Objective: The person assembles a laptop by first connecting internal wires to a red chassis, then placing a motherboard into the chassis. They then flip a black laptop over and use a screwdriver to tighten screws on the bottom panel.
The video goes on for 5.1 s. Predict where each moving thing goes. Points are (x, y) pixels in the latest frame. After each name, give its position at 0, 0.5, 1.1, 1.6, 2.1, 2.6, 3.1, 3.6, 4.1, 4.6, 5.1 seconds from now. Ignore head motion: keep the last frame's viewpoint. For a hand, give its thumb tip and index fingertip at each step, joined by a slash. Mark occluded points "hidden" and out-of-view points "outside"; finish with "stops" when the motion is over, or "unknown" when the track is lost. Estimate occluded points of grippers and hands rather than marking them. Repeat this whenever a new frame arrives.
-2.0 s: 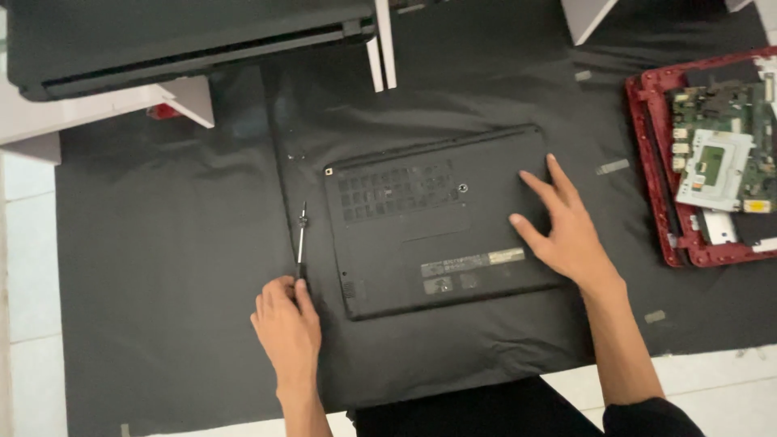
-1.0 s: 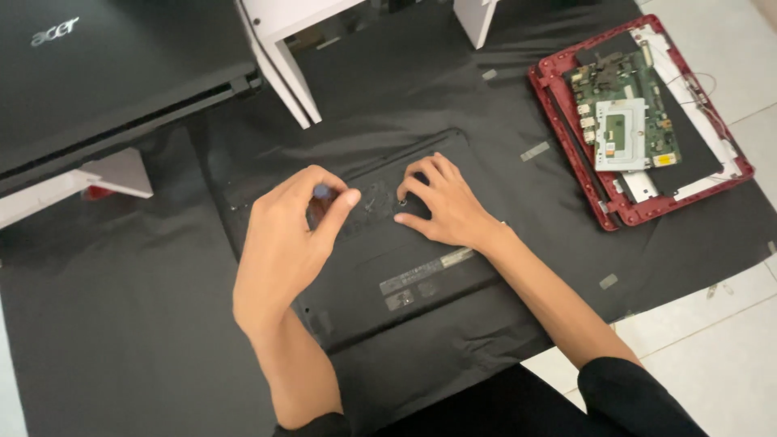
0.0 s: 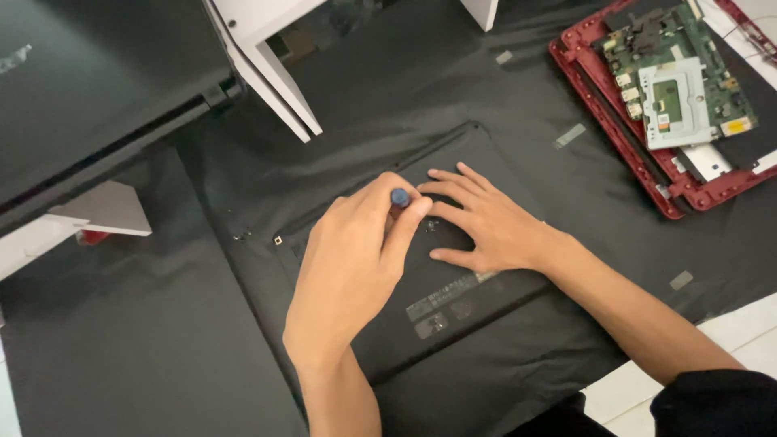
black screwdriver with blue cap: (402, 204) (402, 200) (401, 189) (405, 188) (412, 189) (414, 187) (411, 184) (415, 185) (421, 185) (414, 176) (418, 179)
left hand: (426, 201)/(410, 204) (417, 197)/(404, 205) (412, 192)/(397, 199) (414, 190)/(403, 194) (424, 192)/(414, 194) (421, 190)/(413, 193) (420, 186)/(411, 190) (425, 186)/(415, 190) (433, 185)/(424, 186) (420, 169)/(416, 176) (426, 167)/(423, 179)
right hand: (435, 258)/(419, 205) (435, 260)/(419, 210) (432, 258)/(420, 210) (430, 257)/(419, 208) (431, 258)/(419, 211) (435, 259)/(425, 216) (437, 259)/(428, 217) (437, 258)/(425, 216) (437, 258)/(425, 217) (435, 259)/(428, 217) (436, 259)/(432, 217)

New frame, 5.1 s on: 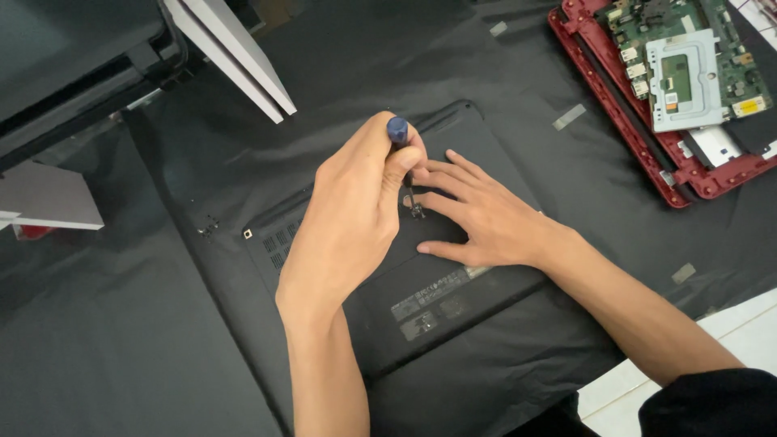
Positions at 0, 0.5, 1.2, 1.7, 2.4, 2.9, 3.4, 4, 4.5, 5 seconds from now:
black screwdriver with blue cap: (404, 158) (406, 155) (408, 163) (411, 177) (397, 196) hidden hidden (415, 190) (404, 207) (404, 209)
left hand: (414, 143)/(411, 158) (414, 149)/(411, 163) (421, 164)/(418, 131) (430, 177)/(421, 157) (430, 210)/(435, 193) (432, 197)/(449, 183) (422, 204)/(449, 185) (421, 199)/(435, 184) (428, 217)/(429, 203) (432, 223)/(408, 209)
right hand: (423, 251)/(419, 204) (424, 251)/(411, 203) (424, 250)/(413, 202) (421, 252)/(405, 189) (424, 248)/(413, 193) (426, 247)/(417, 206) (422, 251)/(423, 216) (426, 254)/(418, 208) (422, 256)/(410, 200) (426, 254)/(414, 199)

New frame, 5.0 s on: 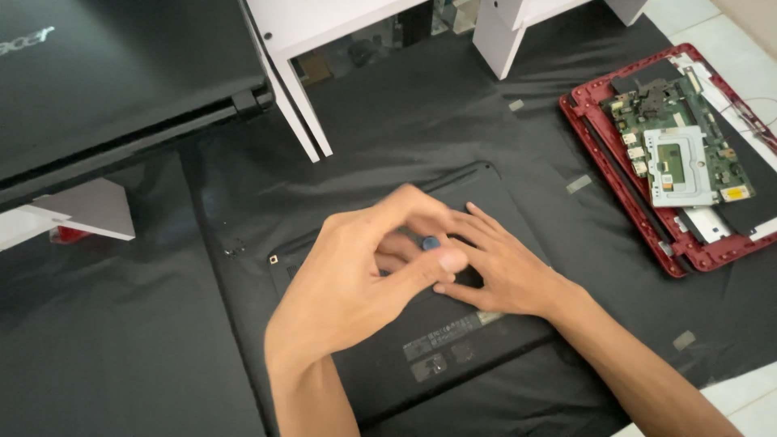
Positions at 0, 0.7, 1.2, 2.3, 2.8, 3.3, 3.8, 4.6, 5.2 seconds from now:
black screwdriver with blue cap: (431, 244) (429, 250) (437, 250) (438, 255) (436, 250) (425, 250) (382, 228) (304, 237) outside
left hand: (455, 257)/(433, 245) (456, 267)/(437, 246) (455, 259)/(464, 243) (465, 273)/(451, 247) (460, 265)/(450, 245) (451, 267)/(440, 240) (349, 217)/(363, 206) (271, 216)/(284, 204) outside
right hand: (440, 291)/(431, 239) (442, 288)/(433, 242) (444, 286)/(434, 241) (453, 281)/(442, 251) (449, 279)/(442, 250) (451, 270)/(445, 252) (451, 251)/(450, 240) (448, 249)/(444, 240) (276, 299)/(276, 291)

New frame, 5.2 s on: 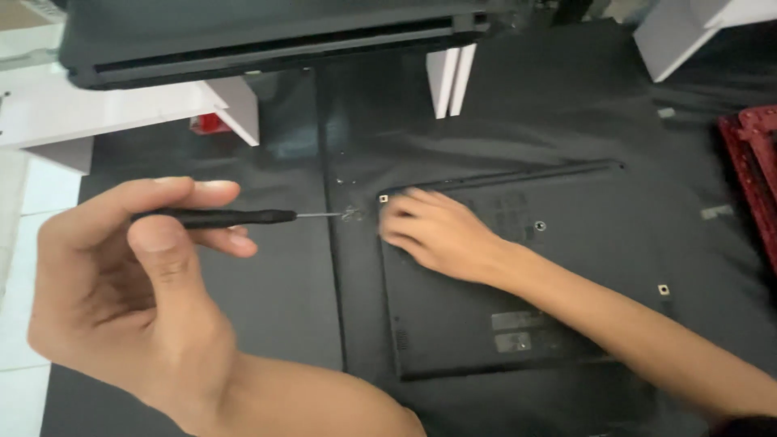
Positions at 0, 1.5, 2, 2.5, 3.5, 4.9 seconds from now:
black screwdriver with blue cap: (233, 217) (372, 219) (380, 216) (385, 216) (391, 225) (379, 226)
left hand: (160, 220)/(172, 200) (360, 187)/(358, 189) (373, 186)/(367, 185) (382, 189)/(376, 187) (383, 201)/(383, 197) (412, 227)/(379, 220)
right hand: (391, 243)/(392, 235) (464, 285)/(447, 231) stops

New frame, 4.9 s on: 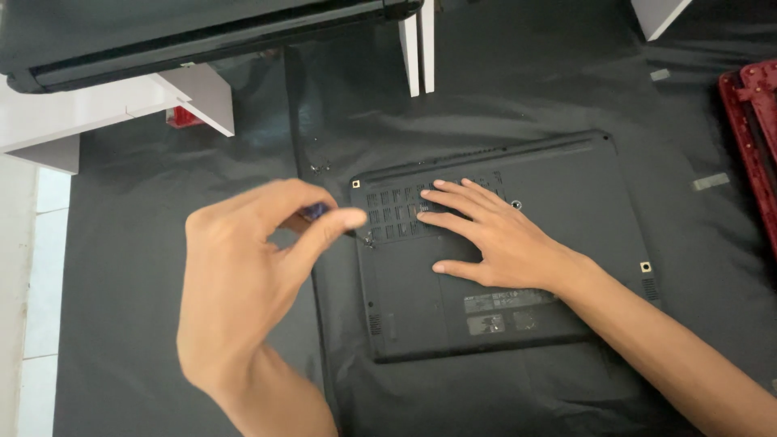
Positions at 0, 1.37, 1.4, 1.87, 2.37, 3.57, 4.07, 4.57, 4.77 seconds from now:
black screwdriver with blue cap: (325, 216) hidden hidden hidden (339, 232) (337, 216) (337, 227) (337, 218) (344, 224)
left hand: (359, 217)/(328, 210) (367, 214)/(369, 206) (370, 215)/(370, 210) (339, 200)/(363, 225) (335, 221)/(358, 232) (338, 215)/(351, 223) (343, 230)/(344, 229) (341, 220)/(347, 218) (329, 205)/(357, 220)

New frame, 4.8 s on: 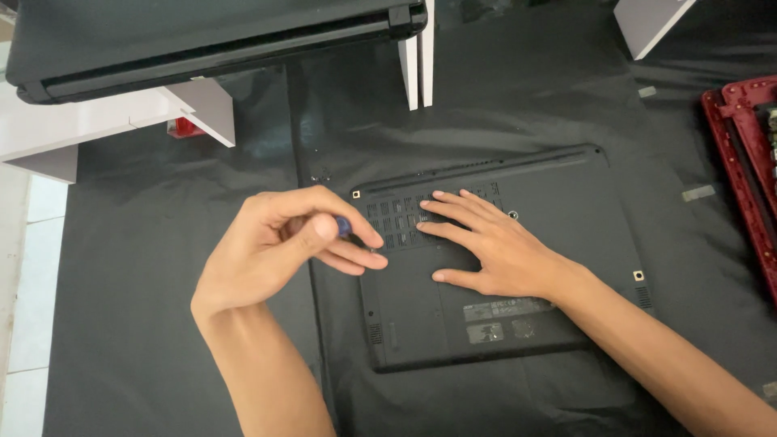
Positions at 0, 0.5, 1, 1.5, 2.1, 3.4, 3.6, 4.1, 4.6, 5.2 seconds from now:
black screwdriver with blue cap: (346, 231) (344, 230) (338, 224) (331, 214) (371, 211) (136, 244) (225, 217) (401, 208) (408, 203) (414, 209)
left hand: (331, 212)/(359, 227) (338, 225)/(349, 222) (332, 216)/(348, 213) (309, 196)/(330, 198) (336, 181)/(362, 187) (43, 226)/(111, 220) (164, 186)/(212, 186) (392, 179)/(411, 196) (397, 177)/(413, 189) (412, 186)/(425, 201)
right hand: (437, 282)/(421, 226) (437, 282)/(421, 226) (438, 281)/(422, 227) (440, 278)/(428, 235) (441, 269)/(437, 260) (391, 271)/(377, 229) (434, 292)/(413, 245) (445, 290)/(436, 235) (449, 287)/(442, 235) (449, 287)/(442, 234)

